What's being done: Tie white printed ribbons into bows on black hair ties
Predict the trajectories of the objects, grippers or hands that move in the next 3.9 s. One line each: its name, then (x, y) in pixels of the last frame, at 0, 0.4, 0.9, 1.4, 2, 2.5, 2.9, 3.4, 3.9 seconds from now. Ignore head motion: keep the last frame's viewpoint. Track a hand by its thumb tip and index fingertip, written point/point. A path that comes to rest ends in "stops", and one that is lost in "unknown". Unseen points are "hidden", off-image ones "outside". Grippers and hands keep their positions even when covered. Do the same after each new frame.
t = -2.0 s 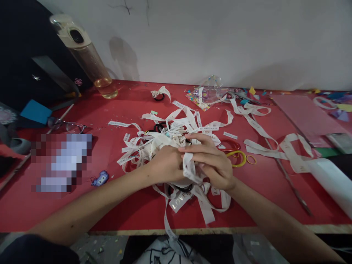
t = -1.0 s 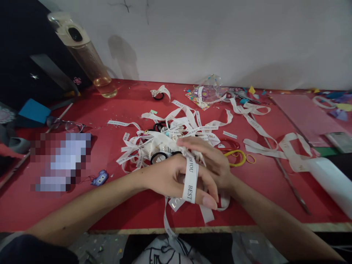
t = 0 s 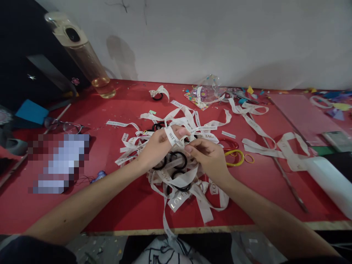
white printed ribbon: (173, 138) (176, 142) (173, 143) (181, 146) (181, 147) (181, 150) (182, 153) (184, 155) (182, 152)
left hand: (189, 128)/(191, 139) (195, 137)/(195, 140) (191, 136)/(193, 134) (186, 151)/(188, 143) (182, 158)/(187, 145) (181, 155)/(185, 147) (181, 158)/(185, 149) (180, 160)/(176, 162) (195, 160)/(193, 154)
right hand: (184, 148)/(186, 151) (178, 165)/(173, 159) (202, 162)/(190, 157) (179, 157)/(182, 148) (181, 160)/(180, 160) (186, 153)/(186, 156) (184, 156)/(184, 158) (183, 157)/(182, 156) (208, 139)/(203, 140)

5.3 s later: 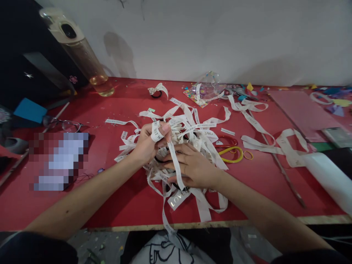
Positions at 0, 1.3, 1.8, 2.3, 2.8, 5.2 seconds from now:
white printed ribbon: (160, 135) (146, 116) (157, 128) (176, 141) (178, 144) (176, 141)
black hair tie: hidden (170, 170) (172, 167) (190, 154) (193, 138) (189, 130)
left hand: (172, 122)/(165, 143) (162, 103)/(156, 126) (177, 120)/(169, 143) (198, 149)/(183, 153) (196, 148)/(179, 151) (187, 129)/(190, 143)
right hand: (168, 180)/(162, 168) (181, 183)/(178, 184) (182, 177)/(177, 177) (195, 155)/(192, 159) (192, 150)/(194, 147) (179, 151)/(174, 150)

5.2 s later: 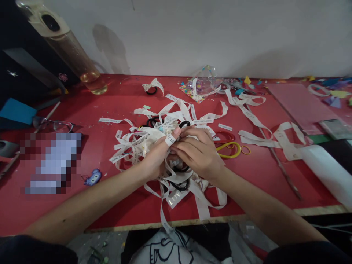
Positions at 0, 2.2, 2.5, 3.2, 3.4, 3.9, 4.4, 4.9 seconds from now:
white printed ribbon: (171, 139) (171, 146) stops
black hair tie: (184, 126) (177, 133) (175, 130) stops
left hand: (181, 125)/(186, 140) (179, 131)/(181, 146) (176, 129)/(184, 138) (173, 129)/(185, 142) (174, 129)/(187, 138) (176, 130)/(186, 137) (177, 131)/(186, 142) (175, 130)/(186, 138)
right hand: (175, 149)/(169, 148) (179, 147)/(173, 148) (176, 150)/(170, 147) (181, 142)/(175, 141) (180, 147)/(174, 144) stops

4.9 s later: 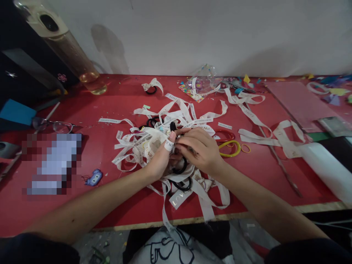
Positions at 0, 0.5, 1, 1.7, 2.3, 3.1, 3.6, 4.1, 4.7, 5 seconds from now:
white printed ribbon: (169, 146) (170, 145) (170, 147) (171, 150) (173, 150) (169, 141) (170, 140) (178, 147) (175, 144) (175, 143)
black hair tie: (173, 128) (174, 128) (175, 128) (182, 138) (185, 143) (180, 134) (181, 133) (189, 136) (185, 136) (184, 135)
left hand: (175, 129)/(186, 137) (174, 129)/(186, 143) (173, 129)/(188, 139) (186, 146)/(188, 131) (192, 152)/(191, 122) (190, 145)/(191, 114) (190, 141)/(190, 111) (194, 149)/(198, 124) (192, 146)/(198, 120) (189, 142)/(194, 122)
right hand: (179, 147)/(176, 145) (184, 145)/(181, 137) unknown

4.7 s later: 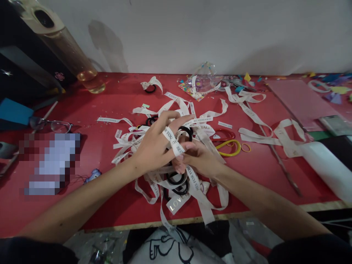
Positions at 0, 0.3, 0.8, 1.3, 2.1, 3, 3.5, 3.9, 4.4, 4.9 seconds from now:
black hair tie: (184, 136) (183, 134) (188, 137) (189, 140) (194, 135) (194, 142) (189, 139) (194, 143) (193, 140) (191, 139)
left hand: (191, 145)/(198, 119) (189, 141)/(193, 121) (191, 144)/(198, 130) (195, 146)/(202, 133) (190, 138)/(197, 114) (187, 137)/(193, 126) (182, 132)/(184, 121) (186, 138)/(194, 129) (187, 140)/(194, 126) (183, 136)/(189, 132)
right hand: (176, 155)/(181, 157) (174, 153)/(177, 152) (176, 152)/(179, 152) (179, 150)/(181, 146) (182, 147)/(182, 137) (184, 151)/(187, 150) (180, 149)/(181, 148) (185, 151)/(185, 153) (187, 149)/(187, 149) (183, 150)/(185, 148)

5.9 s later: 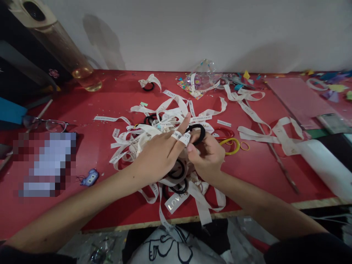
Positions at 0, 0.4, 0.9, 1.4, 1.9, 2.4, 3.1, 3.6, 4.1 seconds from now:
white printed ribbon: (181, 138) (183, 138) (184, 135) (189, 128) (192, 132) (186, 133) (185, 127) (182, 133) (186, 138)
black hair tie: (195, 134) (196, 133) (196, 130) (200, 125) (199, 127) (192, 128) (184, 119) (186, 126) (180, 133)
left hand: (185, 139)/(192, 127) (187, 137)/(190, 113) (189, 141)/(187, 113) (191, 144)/(189, 141) (187, 139)/(191, 130) (180, 136)/(181, 137) (173, 133)/(178, 136) (181, 135)/(185, 131) (177, 152)/(182, 144)
right hand: (185, 144)/(189, 144) (187, 141)/(190, 144) (188, 136)/(192, 136) (192, 131)/(195, 129) (189, 134)/(193, 131) (181, 138)/(187, 134) (182, 138)/(181, 140) (185, 139)/(189, 145) (182, 142)/(188, 149)

